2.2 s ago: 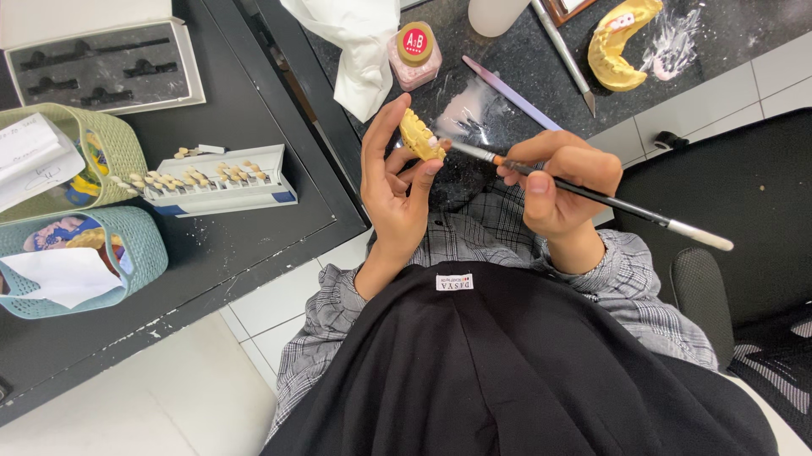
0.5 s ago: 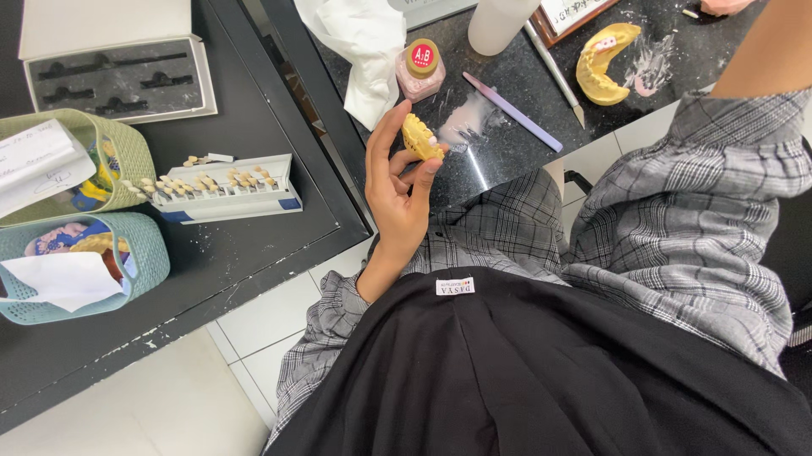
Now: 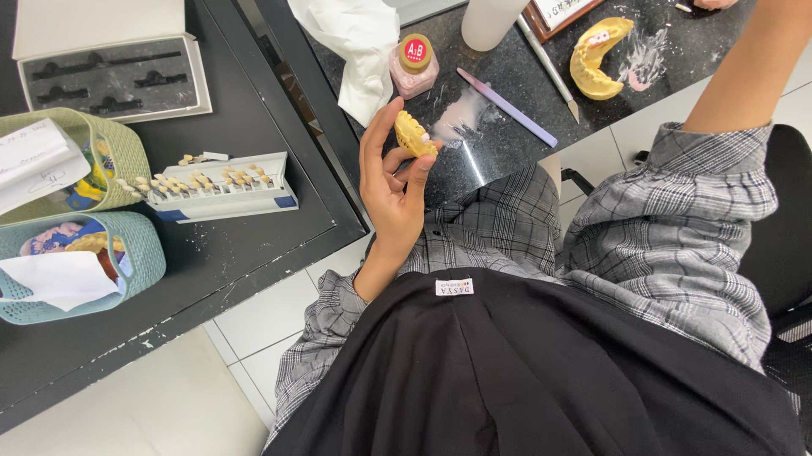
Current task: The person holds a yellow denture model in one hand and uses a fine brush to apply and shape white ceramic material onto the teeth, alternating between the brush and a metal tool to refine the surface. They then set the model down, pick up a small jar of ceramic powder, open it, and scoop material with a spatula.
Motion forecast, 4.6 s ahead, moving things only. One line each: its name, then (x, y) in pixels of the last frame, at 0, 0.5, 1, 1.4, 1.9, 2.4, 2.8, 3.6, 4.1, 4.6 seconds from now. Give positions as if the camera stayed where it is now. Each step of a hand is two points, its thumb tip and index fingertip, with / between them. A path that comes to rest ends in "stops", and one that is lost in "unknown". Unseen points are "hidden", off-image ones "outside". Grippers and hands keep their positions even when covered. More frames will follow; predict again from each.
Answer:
small yellow denture model: (414, 136) (364, 156) (384, 161) (410, 155) (425, 161) stops
fine black-handled brush: hidden hidden (450, 145) (600, 151) (600, 164) (602, 166) (607, 185) (598, 197) (602, 202) (593, 217)
left hand: (428, 155)/(392, 109) (385, 167)/(338, 129) (402, 177)/(358, 132) (407, 173)/(391, 123) (421, 174)/(417, 126) (422, 175)/(417, 127) (423, 177)/(419, 130) (421, 174)/(416, 126) (430, 179)/(412, 128) (439, 184)/(405, 138)

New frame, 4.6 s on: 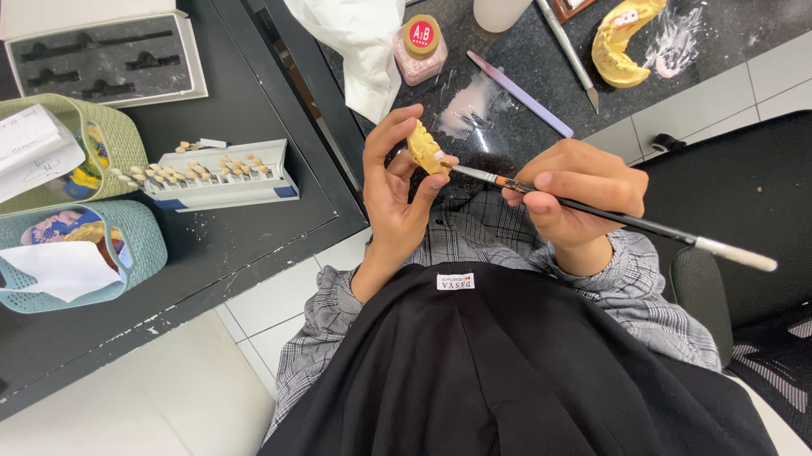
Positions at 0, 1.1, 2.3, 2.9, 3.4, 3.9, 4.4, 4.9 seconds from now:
fine black-handled brush: (609, 215) (605, 220) (605, 226) (610, 214) (599, 223) (593, 223) (597, 218) (607, 226)

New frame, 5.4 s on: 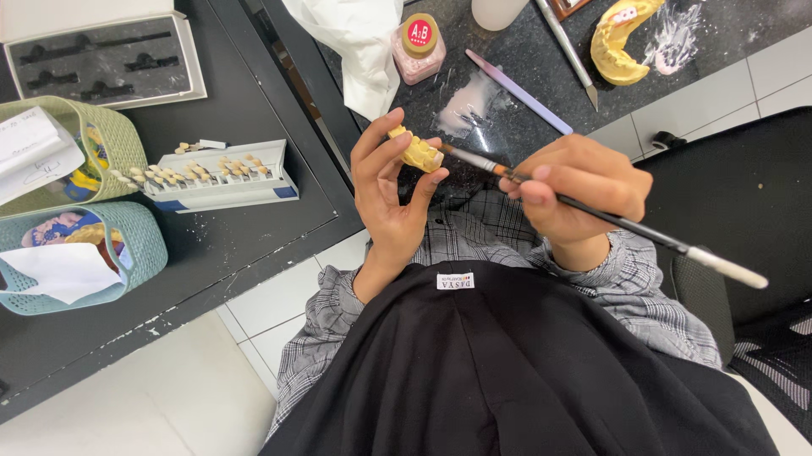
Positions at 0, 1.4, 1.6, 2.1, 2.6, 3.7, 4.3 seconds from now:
fine black-handled brush: (603, 215) (618, 179) (628, 179) (612, 187) (610, 195) (607, 209) (611, 205)
left hand: (444, 170)/(405, 137) (442, 170)/(418, 116) (442, 169)/(413, 118) (437, 169)/(411, 118) (441, 170)/(408, 121) (441, 170)/(404, 125) (442, 171)/(405, 127)
right hand: (527, 188)/(546, 169) (553, 164)/(568, 137) (558, 168)/(575, 138) (541, 177)/(543, 151) (538, 183)/(541, 158) stops

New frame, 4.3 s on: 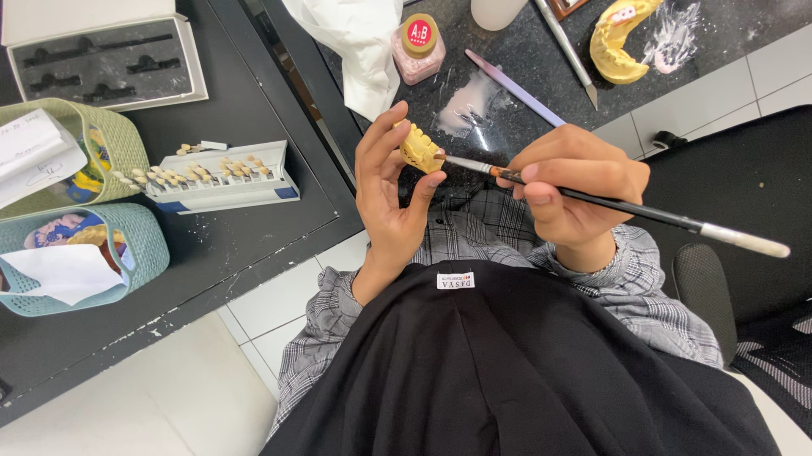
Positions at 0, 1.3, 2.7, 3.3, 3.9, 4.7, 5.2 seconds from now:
small yellow denture model: (421, 149) (427, 152) (431, 159) (421, 155) (417, 155) (423, 192) (436, 176)
fine black-handled brush: (610, 203) (629, 194) (634, 204) (618, 227) (616, 227) (507, 167) (461, 178)
left hand: (443, 171)/(405, 127) (430, 174)/(407, 113) (422, 173)/(423, 117) (439, 177)/(403, 133) (442, 178)/(402, 135) (417, 218)/(424, 148) (434, 209)/(433, 138)
right hand: (534, 184)/(542, 162) (546, 173)/(554, 154) (545, 186)/(551, 166) (533, 215)/(541, 188) (530, 214)/(536, 186) (481, 164)/(501, 151) (555, 96)/(561, 71)

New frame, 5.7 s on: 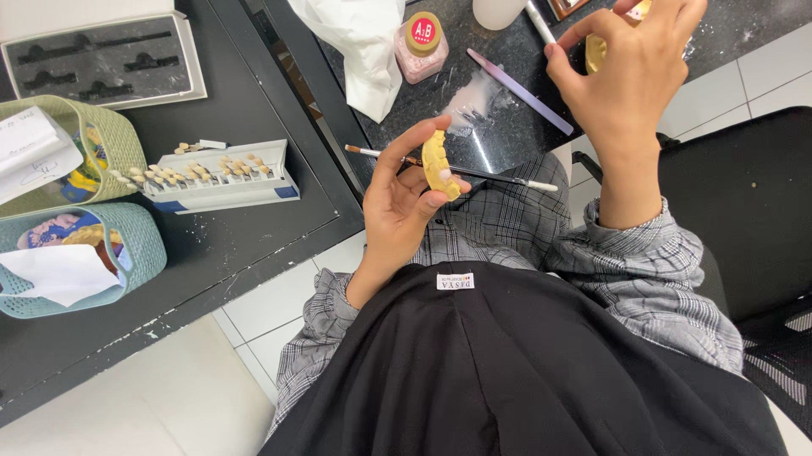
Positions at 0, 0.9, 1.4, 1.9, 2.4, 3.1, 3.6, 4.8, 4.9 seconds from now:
small yellow denture model: (438, 166) (458, 173) (461, 181) (459, 182) stops
fine black-handled brush: (452, 168) (474, 184) (476, 194) (471, 195) (471, 195) (471, 196) (467, 198) stops
silver metal craft knife: (553, 47) (601, 147) (602, 171) (601, 199) (600, 200) (602, 194) (600, 183) (599, 191) (599, 192)
left hand: (443, 195)/(427, 128) (458, 190)/(457, 132) (461, 197)/(464, 139) (459, 199)/(460, 141) (458, 199)/(461, 140) (456, 199)/(461, 143) (455, 202)/(459, 143) stops
right hand: (565, 63)/(573, 57) (594, 149)/(577, 141) (535, 185)/(554, 162) (523, 202)/(537, 184) (519, 202)/(539, 182) (525, 202)/(540, 186) (529, 194)/(544, 175) stops

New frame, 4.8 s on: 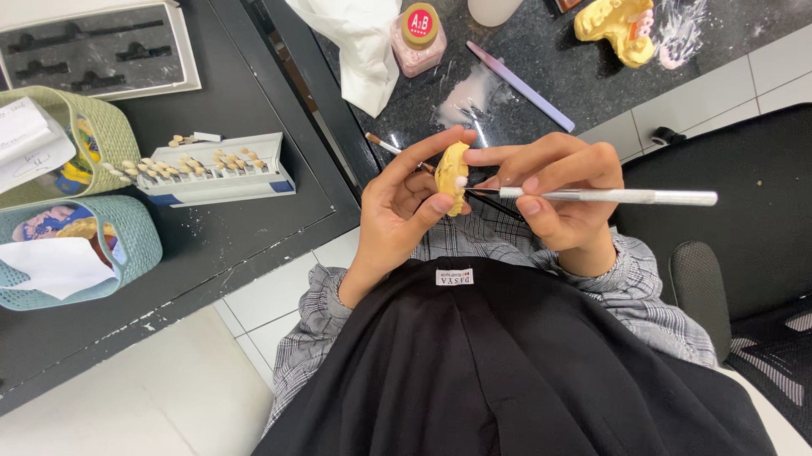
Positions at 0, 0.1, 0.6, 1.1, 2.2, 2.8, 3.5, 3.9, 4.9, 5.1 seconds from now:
small yellow denture model: (452, 177) (452, 178) (452, 179) (452, 179) (451, 184) (448, 182) (446, 178) (441, 174) (439, 175) (428, 163)
fine black-handled brush: (462, 189) (462, 189) (462, 190) (462, 190) (464, 197) (460, 193) (452, 182) (444, 178) (449, 178) (437, 167)
silver metal craft knife: (593, 195) (592, 196) (589, 199) (589, 200) (588, 196) (587, 200) (588, 210) (584, 228) (601, 220) (655, 163)
left hand: (452, 197)/(451, 133) (452, 197)/(452, 134) (452, 199)/(452, 135) (452, 199)/(453, 135) (448, 202)/(454, 140) (450, 201)/(450, 138) (452, 206)/(441, 137) (452, 210)/(429, 141) (445, 204)/(429, 132) (433, 189)/(416, 122)
right hand: (523, 194)/(540, 173) (523, 194)/(540, 173) (522, 197)/(534, 183) (522, 198)/(530, 187) (519, 196)/(536, 175) (520, 196)/(528, 184) (521, 206)/(526, 192) (516, 216)/(521, 211) (536, 214)/(544, 198) (589, 142)/(609, 122)

